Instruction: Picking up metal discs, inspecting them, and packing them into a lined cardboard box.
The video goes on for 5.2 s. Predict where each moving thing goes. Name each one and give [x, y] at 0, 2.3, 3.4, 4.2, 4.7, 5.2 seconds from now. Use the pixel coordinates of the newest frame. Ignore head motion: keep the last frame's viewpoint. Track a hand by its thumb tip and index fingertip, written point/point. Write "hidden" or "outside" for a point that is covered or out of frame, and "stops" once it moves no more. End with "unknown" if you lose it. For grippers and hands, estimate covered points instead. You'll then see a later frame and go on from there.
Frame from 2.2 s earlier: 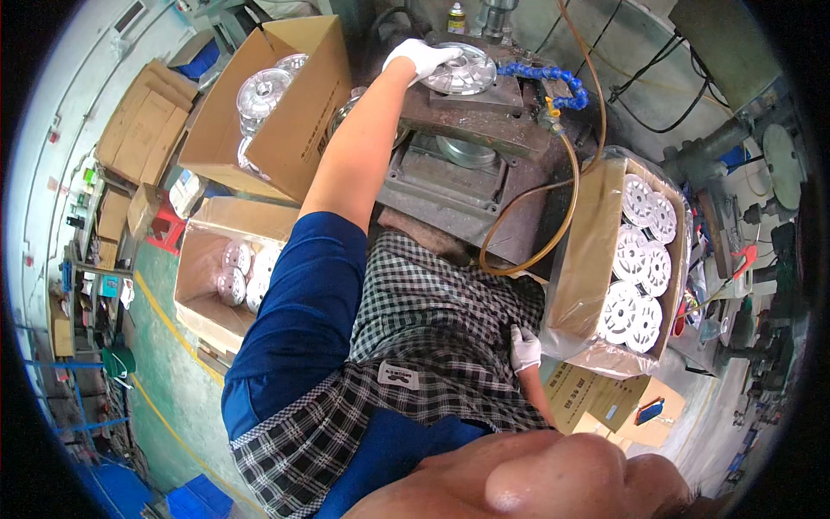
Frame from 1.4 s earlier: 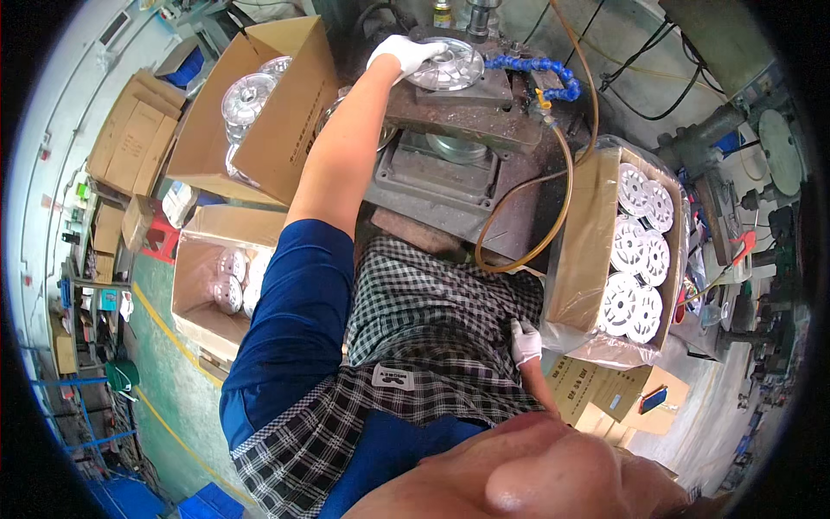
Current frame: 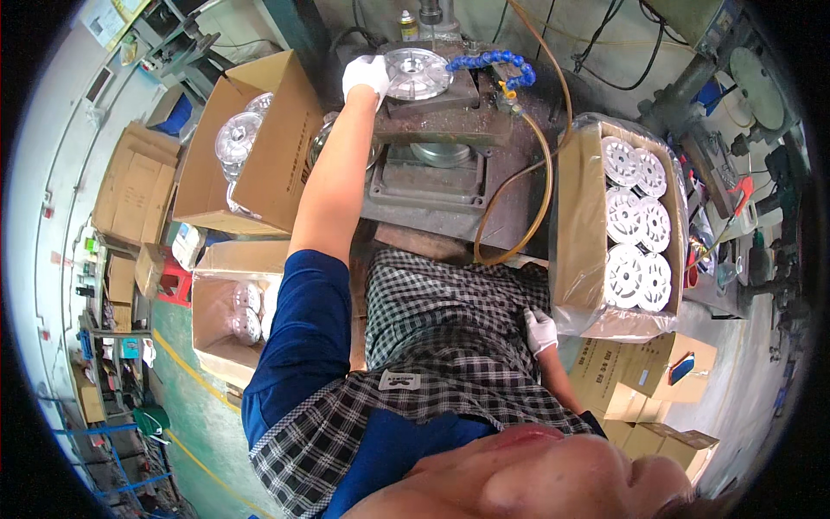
round silver metal disc: [415, 74] [646, 164] [647, 175] stops
round silver metal disc: hidden hidden [281, 321] [287, 298] [223, 281] [364, 219]
left hand: [380, 58]/[377, 64] [319, 267]/[334, 269] [253, 329]/[246, 315] [264, 324]/[263, 315] [225, 303]/[228, 300] [329, 246]/[340, 237]
right hand: [526, 311]/[528, 312] [651, 184]/[655, 184] [579, 306]/[567, 299] [514, 285]/[506, 281] [501, 293]/[490, 288] [459, 247]/[434, 265]

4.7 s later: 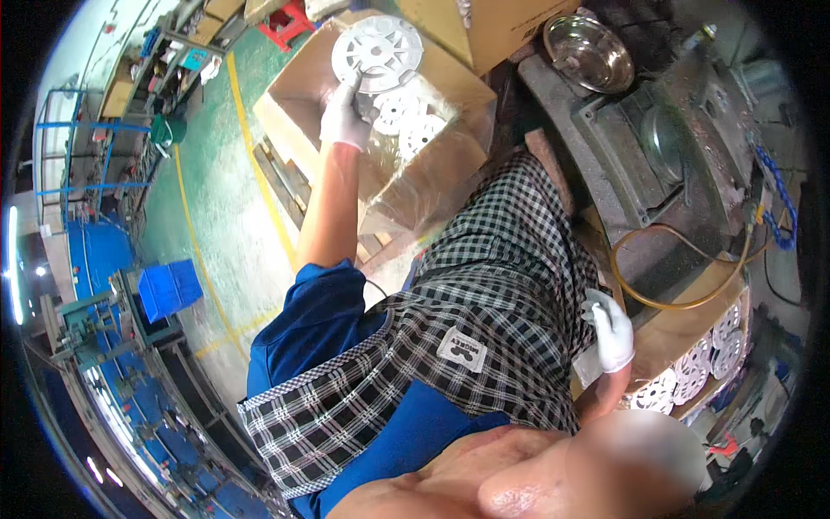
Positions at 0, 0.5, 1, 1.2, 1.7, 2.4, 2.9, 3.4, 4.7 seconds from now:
round silver metal disc: [377, 54] [604, 155] [630, 230] [633, 220] [705, 93] [701, 96] [693, 85] [683, 57] [685, 73]
left hand: [356, 76]/[360, 75] [552, 138]/[558, 136] [611, 210]/[615, 128] [651, 210]/[649, 150] [719, 86]/[692, 53] [714, 87]/[674, 55] [707, 79]/[671, 44] [696, 43]/[684, 50] [700, 72]/[665, 42]
right hand: [598, 307]/[592, 292] [627, 254]/[592, 240] [639, 256]/[639, 235] [643, 242]/[640, 220] [571, 315]/[565, 309] [563, 309]/[561, 306] [563, 307]/[565, 305] [566, 288]/[560, 287] [567, 300]/[558, 303]

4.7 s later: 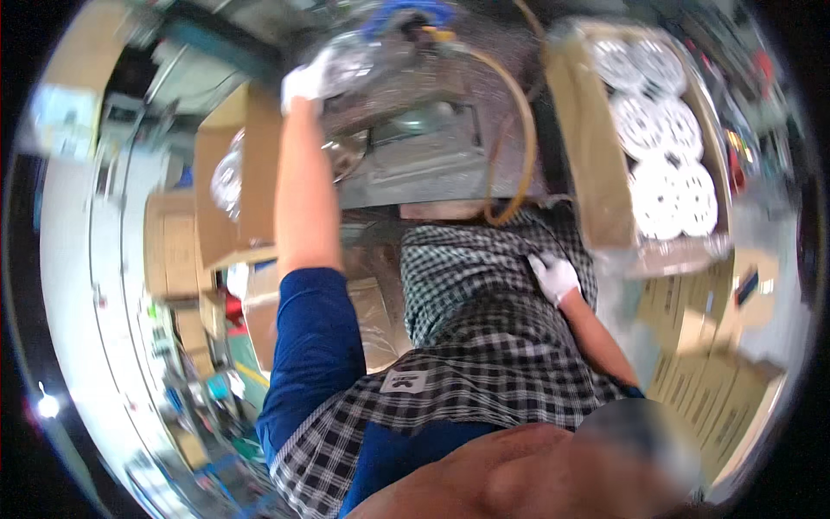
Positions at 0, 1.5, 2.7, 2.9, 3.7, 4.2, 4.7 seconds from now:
round silver metal disc: [345, 62] [428, 270] [683, 129] [684, 114] [671, 125] stops
round silver metal disc: [302, 344] [302, 344] [302, 344] [302, 344] [281, 344] [270, 345] [248, 295]
left hand: [337, 51]/[319, 73] [442, 249]/[466, 284] [287, 314]/[296, 308] [301, 334]/[307, 328] [298, 330]/[290, 330] [281, 347]/[280, 339] [279, 291]/[276, 280]
right hand: [532, 258]/[538, 264] [491, 268]/[491, 223] [683, 133]/[678, 116] [683, 107]/[694, 96] [638, 131]/[633, 111] [613, 141]/[611, 125] [463, 235]/[451, 224]

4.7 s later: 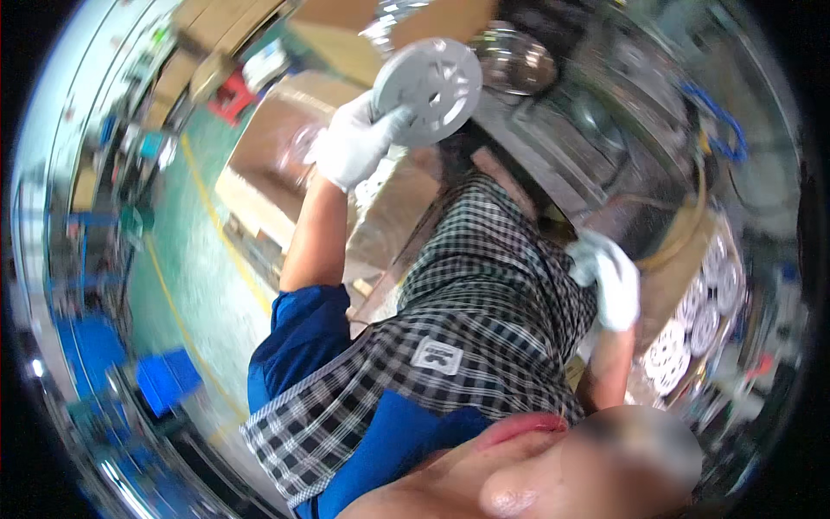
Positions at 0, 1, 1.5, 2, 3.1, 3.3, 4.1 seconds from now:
round silver metal disc: [427, 91] [612, 64] [631, 60] [623, 56] stops
left hand: [409, 116]/[408, 103] [618, 52]/[580, 14] [637, 52]/[590, 28] [626, 46]/[585, 29] stops
right hand: [599, 250]/[587, 230] [579, 284]/[566, 269] [568, 309]/[561, 302] [563, 309]/[562, 302] [543, 296]/[542, 292] stops

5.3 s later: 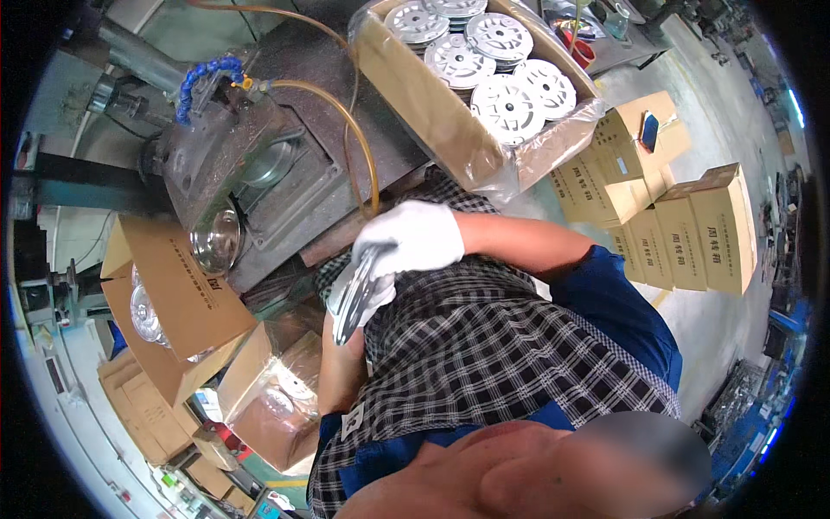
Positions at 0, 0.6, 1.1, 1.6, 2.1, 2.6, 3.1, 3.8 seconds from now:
round silver metal disc: [355, 296] [546, 86] [544, 80] [544, 82] stops
round silver metal disc: hidden hidden hidden [313, 362] [317, 354] [255, 411] [288, 281] [301, 232]
left hand: [360, 263]/[373, 254] [306, 278]/[331, 270] [274, 337]/[285, 325] [296, 412]/[293, 406] [309, 363]/[292, 367] [254, 432]/[254, 420] [259, 294]/[269, 284] [241, 294]/[291, 271]
right hand: [381, 268]/[360, 246] [571, 71]/[585, 68] [523, 94]/[529, 80] [464, 100]/[447, 95] [440, 121]/[428, 116] [410, 181]/[400, 179] [340, 252]/[334, 255] [332, 227]/[325, 229]

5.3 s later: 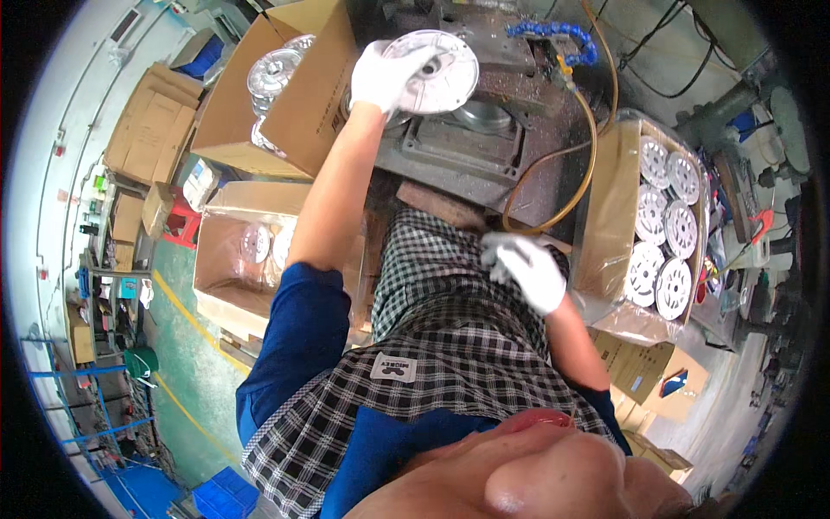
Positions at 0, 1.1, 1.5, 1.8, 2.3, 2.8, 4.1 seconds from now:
round silver metal disc: [432, 71] [465, 37] [468, 39] [469, 39] [468, 39] [466, 39] [362, 186]
left hand: [436, 56]/[404, 49] [464, 23]/[432, 31] [464, 25]/[433, 34] [464, 24]/[432, 32] [463, 25]/[430, 30] [463, 25]/[432, 30] [373, 157]/[402, 158]
right hand: [502, 251]/[490, 239] [527, 304]/[532, 298] [546, 300]/[550, 308] [547, 300]/[550, 309] [547, 301]/[549, 309] [545, 303]/[548, 310] [532, 291]/[540, 273]

